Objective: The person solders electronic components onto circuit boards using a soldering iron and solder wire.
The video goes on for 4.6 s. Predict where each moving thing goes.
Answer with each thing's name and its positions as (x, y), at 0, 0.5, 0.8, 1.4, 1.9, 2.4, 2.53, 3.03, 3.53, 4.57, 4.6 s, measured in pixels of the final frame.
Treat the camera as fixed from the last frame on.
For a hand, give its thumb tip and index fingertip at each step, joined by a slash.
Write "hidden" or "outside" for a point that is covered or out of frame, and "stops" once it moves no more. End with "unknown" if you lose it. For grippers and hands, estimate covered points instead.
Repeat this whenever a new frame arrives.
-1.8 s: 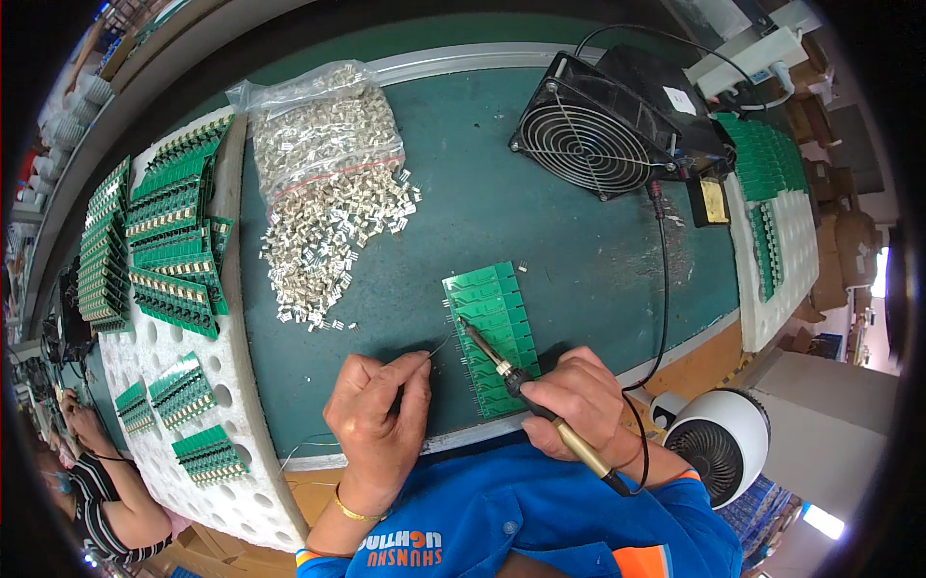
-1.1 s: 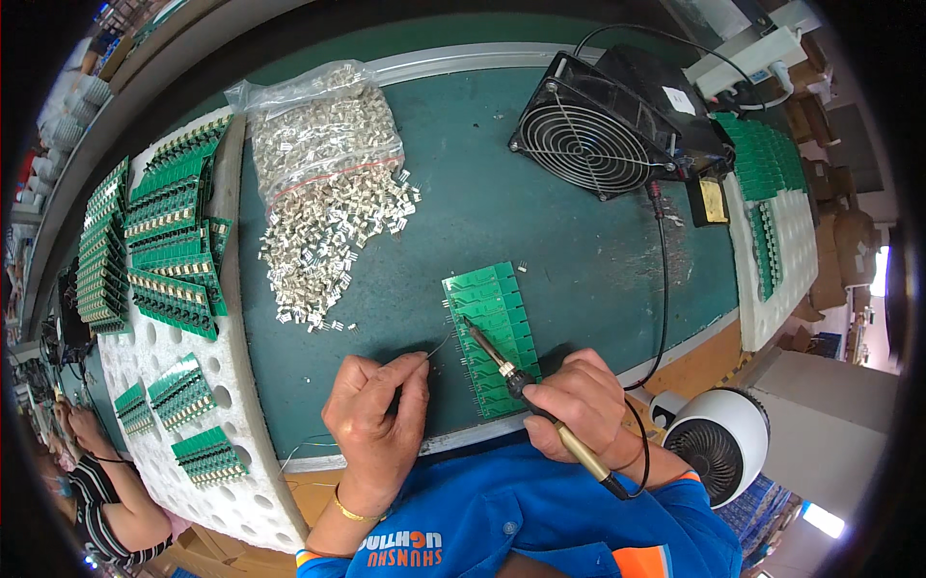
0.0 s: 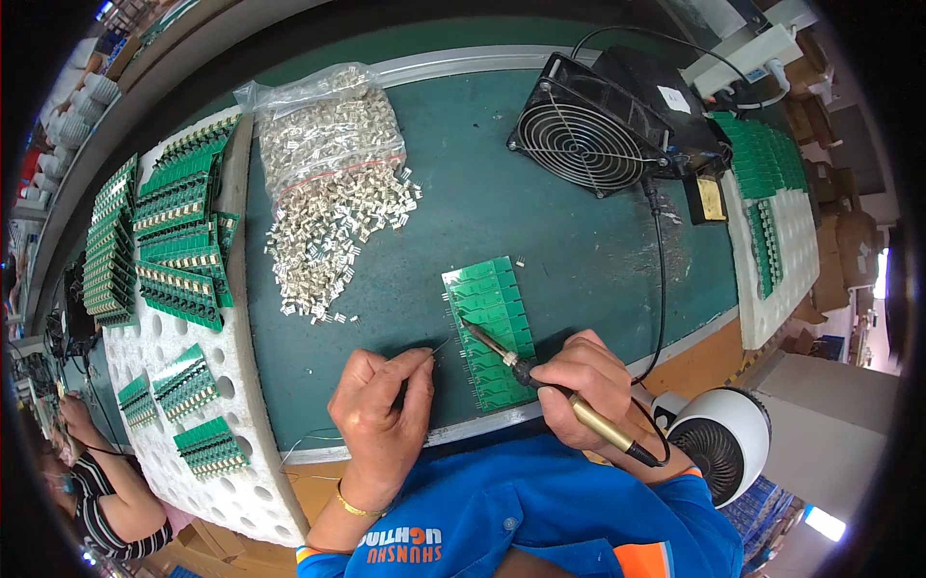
soldering iron with gold handle: (556, 390) (555, 386) (557, 386) (557, 388) (553, 400) (543, 413) (543, 413) (539, 417) (546, 421) (560, 400) (560, 400)
right hand: (534, 385)/(540, 372) (535, 384)/(541, 370) (535, 384)/(541, 370) (535, 385)/(541, 372) (533, 397)/(540, 379) (517, 428)/(533, 390) (512, 429)/(530, 391) (506, 435)/(525, 395) (516, 433)/(533, 401) (539, 397)/(546, 384) (538, 397)/(545, 384)

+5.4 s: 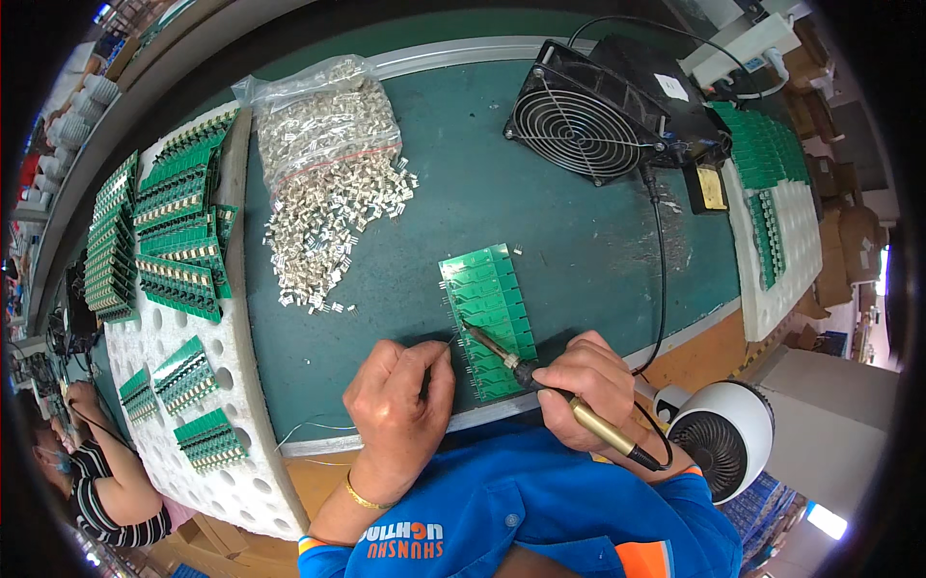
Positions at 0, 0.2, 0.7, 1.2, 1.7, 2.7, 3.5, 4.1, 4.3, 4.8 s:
soldering iron with gold handle: (556, 392) (557, 392) (549, 408) (540, 418) (535, 423) (540, 420) (550, 420) (560, 399) (560, 397) (562, 390)
right hand: (535, 389)/(542, 375) (536, 387)/(542, 376) (524, 410)/(537, 385) (508, 434)/(528, 397) (502, 437)/(525, 402) (506, 434)/(529, 398) (515, 433)/(540, 401) (530, 403)/(550, 384) unknown

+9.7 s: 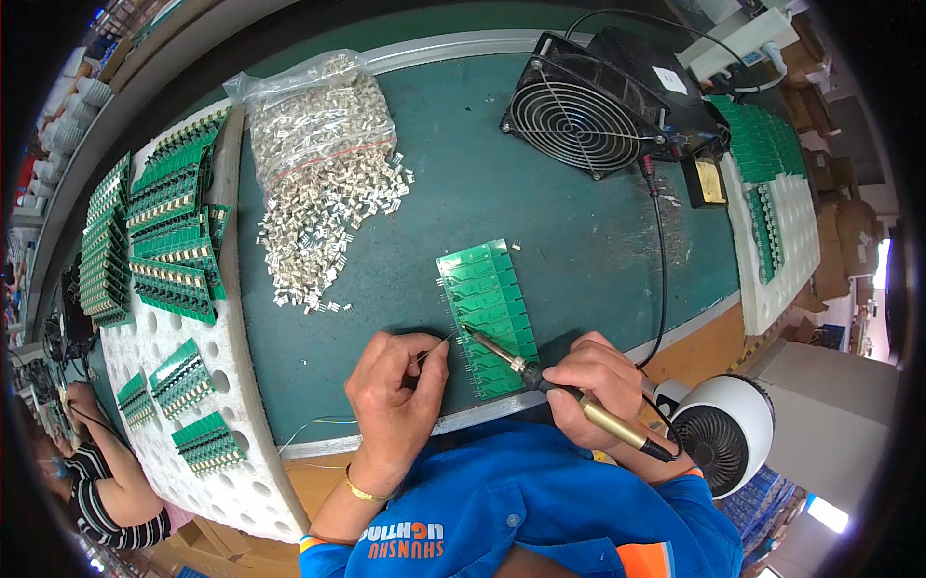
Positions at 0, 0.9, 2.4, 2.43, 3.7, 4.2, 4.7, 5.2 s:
soldering iron with gold handle: (568, 393) (571, 398) (566, 398) (566, 398) (552, 421) (548, 427) stops
left hand: (439, 347)/(433, 347) (439, 353)/(434, 350) (446, 355)/(442, 356) stops

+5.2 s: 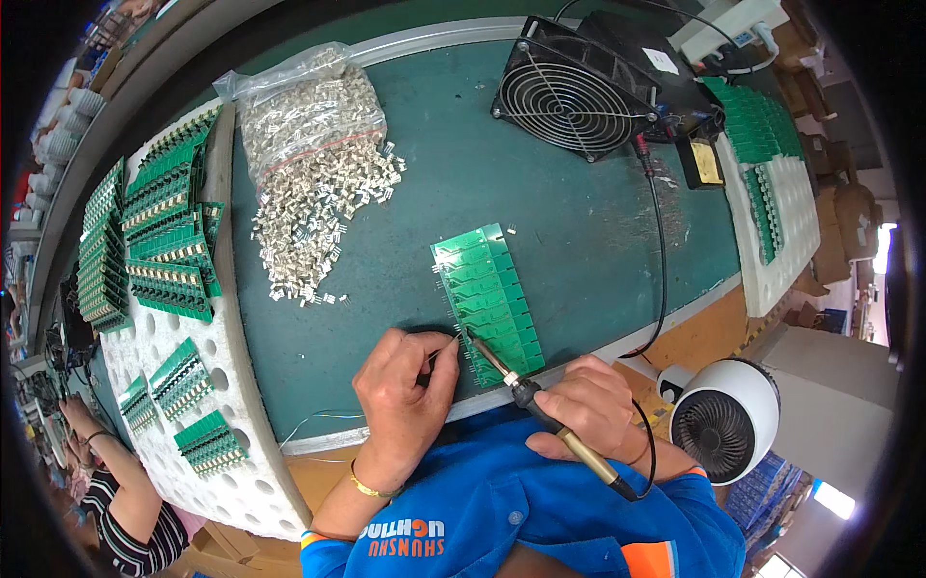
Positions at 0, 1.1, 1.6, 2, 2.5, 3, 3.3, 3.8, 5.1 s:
soldering iron with gold handle: (548, 416) (559, 407) (556, 405) (561, 411) (570, 404) (585, 386) (586, 384) (580, 394) (573, 391)
thin solder wire: hidden (448, 341) (450, 339) (451, 345) (440, 353) (426, 362) (426, 364) (444, 360) (452, 353)
right hand: (514, 441)/(538, 398) (527, 421)/(548, 388) (527, 414)/(545, 385) (534, 415)/(548, 391) (544, 407)/(558, 388) (560, 390)/(576, 370) (563, 389)/(577, 367) (555, 398)/(567, 378) (549, 389)/(560, 375)

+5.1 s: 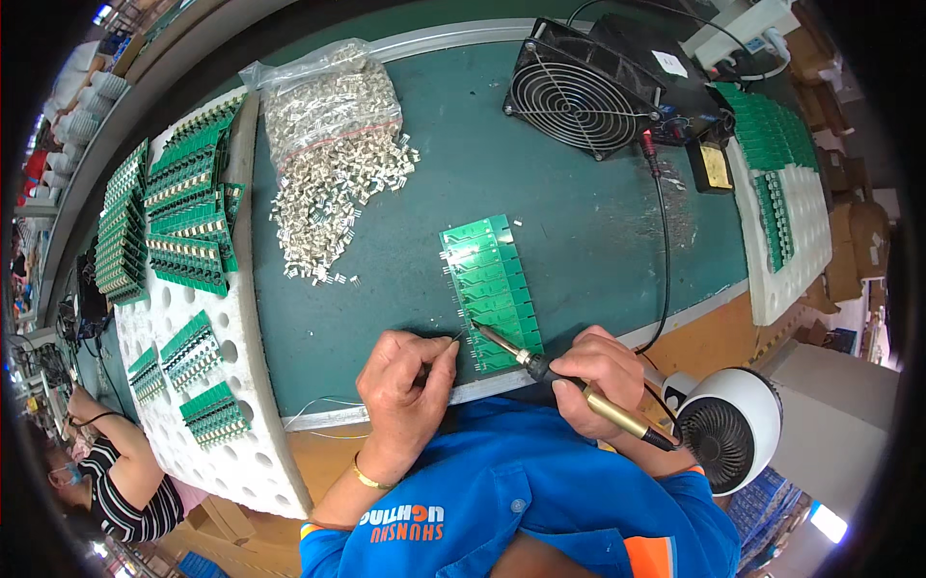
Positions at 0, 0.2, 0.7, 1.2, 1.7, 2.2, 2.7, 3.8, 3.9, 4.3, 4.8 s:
soldering iron with gold handle: (570, 383) (570, 383) (563, 391) (562, 396) (554, 410) (552, 407) (554, 410) (559, 401) stops
left hand: (447, 346)/(444, 345) (448, 345)/(445, 344) (450, 349)/(446, 346) (452, 349)/(448, 347) (456, 355)/(456, 352) (458, 359)/(458, 353) (460, 360)/(461, 356) (455, 354)/(452, 350) stops
right hand: (547, 379)/(558, 365) (546, 380)/(558, 367) (539, 388)/(555, 374) (537, 397)/(554, 378) (520, 427)/(545, 391) (519, 424)/(544, 387) (521, 424)/(546, 390) (535, 409)/(551, 382) stops

